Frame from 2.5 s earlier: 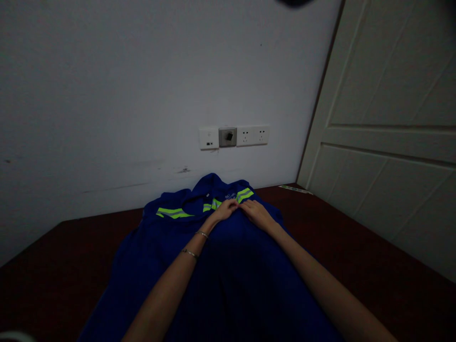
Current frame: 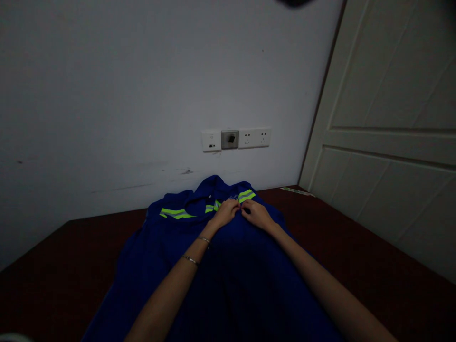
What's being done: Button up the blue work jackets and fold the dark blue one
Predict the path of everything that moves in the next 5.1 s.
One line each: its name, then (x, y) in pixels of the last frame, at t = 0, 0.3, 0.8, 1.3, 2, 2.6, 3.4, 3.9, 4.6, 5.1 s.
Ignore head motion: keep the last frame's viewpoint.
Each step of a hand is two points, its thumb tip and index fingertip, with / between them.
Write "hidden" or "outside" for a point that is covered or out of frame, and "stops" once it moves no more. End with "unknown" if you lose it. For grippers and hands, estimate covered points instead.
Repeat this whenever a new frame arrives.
right hand: (243, 210)/(241, 211) (242, 210)/(241, 210) (243, 210)/(242, 211) (244, 211)/(243, 212) (244, 206)/(241, 199) (245, 209)/(239, 205) (244, 208)/(241, 202) (245, 205)/(242, 199) (244, 207)/(243, 208) (243, 208)/(242, 207)

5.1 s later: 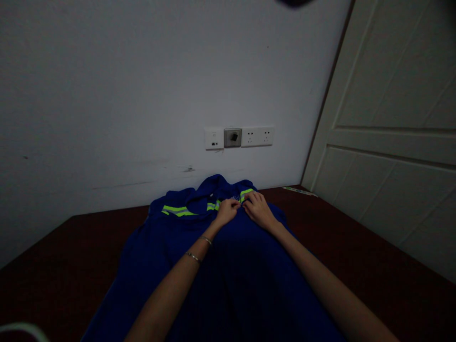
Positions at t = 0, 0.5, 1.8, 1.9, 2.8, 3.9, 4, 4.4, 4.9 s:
blue work jacket with neon stripes: (221, 253) (221, 253) (221, 253) (221, 253) (221, 254) (221, 254) (221, 253) (223, 255) (221, 263)
left hand: (239, 206)/(242, 205) (240, 207)/(242, 207) (240, 207)/(243, 206) (240, 208)/(243, 207) (242, 205)/(240, 210) (240, 208)/(243, 209) (241, 207)/(243, 208) (233, 202)/(237, 204) (208, 230)/(212, 228)
right hand: (245, 206)/(243, 206) (245, 207)/(243, 208) (244, 208)/(244, 208) (245, 208)/(244, 208) (247, 210)/(242, 207) (245, 210)/(244, 207) (246, 211)/(244, 208) (244, 215)/(240, 209) (244, 218)/(241, 216)

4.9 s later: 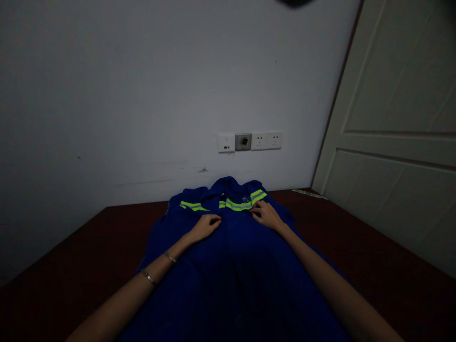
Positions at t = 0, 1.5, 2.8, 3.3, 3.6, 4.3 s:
left hand: (220, 222)/(224, 221) (222, 231)/(224, 224) (228, 231)/(231, 230) (225, 226)/(230, 224) (226, 225)/(230, 226) (224, 228)/(223, 225)
right hand: (253, 214)/(250, 213) (238, 222)/(238, 226) (236, 219)/(234, 219) (234, 216)/(231, 218) (231, 218)/(229, 220) (231, 221)/(228, 218)

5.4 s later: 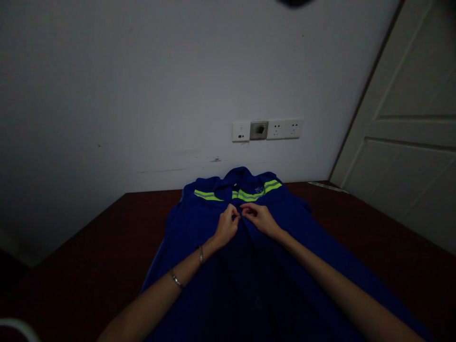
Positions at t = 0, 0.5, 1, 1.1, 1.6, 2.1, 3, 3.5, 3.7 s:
right hand: (244, 214)/(239, 208) (245, 214)/(239, 206) (246, 214)/(241, 205) (246, 214)/(241, 205) (247, 213)/(241, 205) (248, 207)/(248, 207) (243, 215)/(245, 220) stops

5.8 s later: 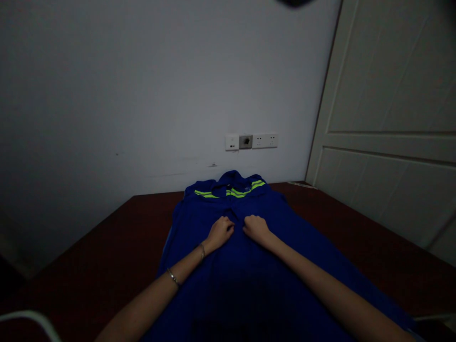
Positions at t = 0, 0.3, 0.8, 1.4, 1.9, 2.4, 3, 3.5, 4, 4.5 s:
blue work jacket with neon stripes: (241, 247) (241, 244) (238, 239) (241, 243) (241, 242) (240, 243) (238, 239) stops
left hand: (233, 228)/(237, 227) (232, 224)/(236, 223) (233, 225)/(237, 224) (233, 224)/(236, 223) (237, 222)/(241, 222) stops

